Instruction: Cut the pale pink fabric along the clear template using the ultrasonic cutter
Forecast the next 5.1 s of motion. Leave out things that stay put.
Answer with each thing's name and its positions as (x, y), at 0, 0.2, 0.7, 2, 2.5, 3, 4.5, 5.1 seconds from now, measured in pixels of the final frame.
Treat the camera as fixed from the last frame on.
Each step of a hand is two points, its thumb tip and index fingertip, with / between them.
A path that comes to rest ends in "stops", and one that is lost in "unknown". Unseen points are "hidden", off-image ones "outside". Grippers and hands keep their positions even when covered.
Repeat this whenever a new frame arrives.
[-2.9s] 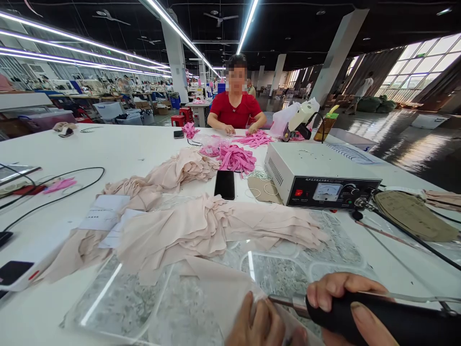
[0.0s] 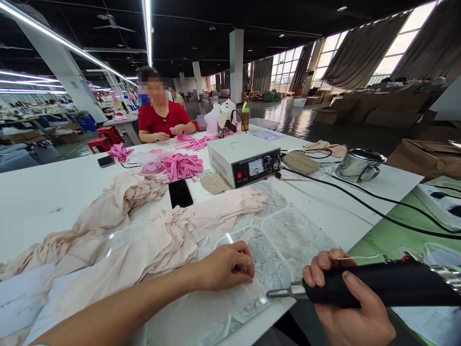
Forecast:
black-handled ultrasonic cutter: (371, 284) (369, 286) (369, 284) (348, 295) (351, 293) (344, 296) (343, 294) (382, 302)
single pale pink fabric piece: (216, 306) (216, 306) (220, 306) (204, 314) (205, 320) (206, 319) (208, 314) (227, 281)
left hand: (247, 282)/(251, 282) (249, 280)/(252, 283) (247, 275)/(254, 284) (248, 293)/(247, 293) (246, 292)/(246, 294) (247, 290)/(246, 293) (247, 289)/(249, 290) (246, 290)/(252, 286)
right hand: (346, 273)/(342, 267) (349, 275)/(343, 269) (345, 271)/(334, 263) (338, 277)/(336, 272) (351, 282)/(345, 275) (338, 281)/(329, 273) (330, 278)/(325, 278) (341, 280)/(333, 277)

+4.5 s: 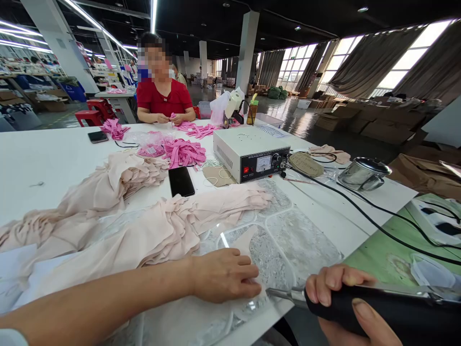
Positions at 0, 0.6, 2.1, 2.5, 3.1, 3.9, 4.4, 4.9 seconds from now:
black-handled ultrasonic cutter: (375, 309) (419, 322) hidden (341, 288) (355, 296) (360, 298) (357, 292) (345, 283)
single pale pink fabric piece: (209, 309) (232, 278) (211, 310) (212, 311) stops
left hand: (251, 287)/(252, 287) (253, 290)/(257, 285) (245, 288)/(253, 284) (247, 288)/(252, 286) (248, 287)/(253, 284) (240, 292)/(261, 284) stops
right hand: (360, 291)/(350, 288) (371, 294)/(360, 289) unknown

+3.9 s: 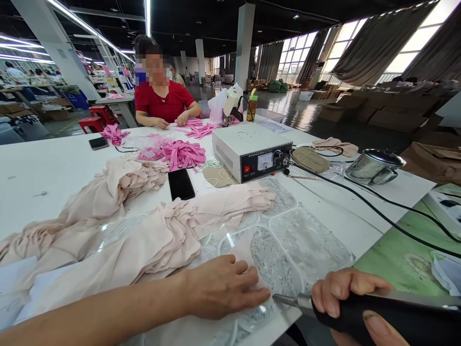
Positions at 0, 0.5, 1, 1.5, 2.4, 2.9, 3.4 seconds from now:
black-handled ultrasonic cutter: (378, 315) (375, 309) (359, 298) (343, 287) (360, 300) (376, 313) (391, 305)
single pale pink fabric piece: (220, 322) (219, 323) (218, 324) (221, 323) (220, 322) (224, 313) (232, 297)
left hand: (245, 301)/(266, 292) (245, 304)/(267, 294) (247, 303)/(265, 293) (246, 304)/(263, 298) (244, 298)/(260, 290) (238, 306)/(249, 298) (247, 287)/(252, 283)
right hand: (378, 306)/(363, 297) (374, 297)/(357, 286) (345, 283)/(337, 281) (328, 271)/(324, 273) (362, 292)/(350, 287) (356, 295)/(348, 295) (354, 281)/(349, 282)

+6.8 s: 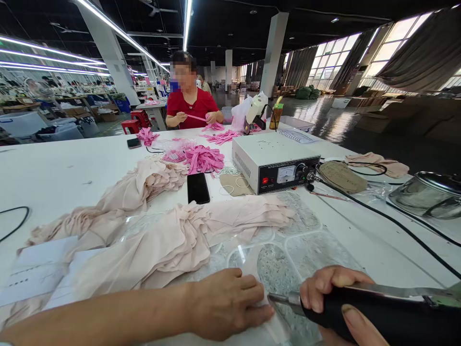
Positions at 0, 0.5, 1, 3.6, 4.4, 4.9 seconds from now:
black-handled ultrasonic cutter: (367, 312) (366, 311) (370, 317) hidden (369, 314) (353, 294)
left hand: (256, 323)/(270, 311) (255, 321)/(269, 312) (250, 316)/(269, 314) (251, 317)/(262, 306) (252, 319)/(262, 309) outside
right hand: (350, 299)/(341, 292) (341, 291)/(336, 289) (349, 298)/(346, 297) unknown

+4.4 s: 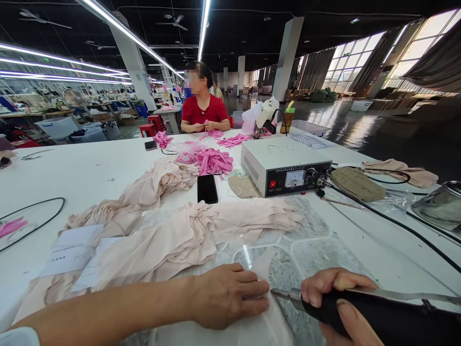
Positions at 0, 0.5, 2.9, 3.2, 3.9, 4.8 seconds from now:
black-handled ultrasonic cutter: (367, 313) (353, 295) hidden hidden (344, 290) (332, 284)
single pale pink fabric piece: (232, 327) (239, 321) (223, 316) (225, 319) (222, 320) (217, 324)
left hand: (254, 313)/(264, 305) outside/(250, 338) (253, 308)/(261, 302) (251, 308)/(259, 302) stops
right hand: (336, 290)/(341, 294) (345, 277)/(347, 275) unknown

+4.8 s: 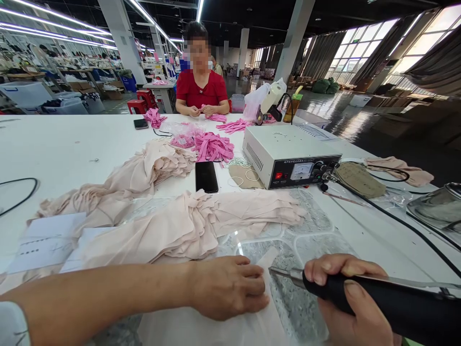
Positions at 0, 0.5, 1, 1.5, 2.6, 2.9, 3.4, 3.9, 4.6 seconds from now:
black-handled ultrasonic cutter: (364, 296) (360, 299) (358, 298) (360, 305) (384, 325) outside (410, 344) (390, 334) (386, 338)
single pale pink fabric piece: (220, 322) (218, 323) (219, 323) (219, 323) (222, 327) (225, 337) (232, 331) (229, 332) (227, 333)
left hand: (254, 305)/(262, 300) (254, 306)/(258, 304) (254, 304)/(260, 301) (254, 304)/(261, 302) (254, 308)/(264, 301) (249, 322)/(258, 309) outside outside outside
right hand: (345, 275)/(351, 277) (351, 281)/(348, 280) (348, 278)/(348, 283) (356, 288)/(352, 286) (388, 308)/(375, 303) (400, 331)/(382, 321) (402, 326)/(386, 318) (392, 320)/(376, 312) (385, 320)/(371, 311)

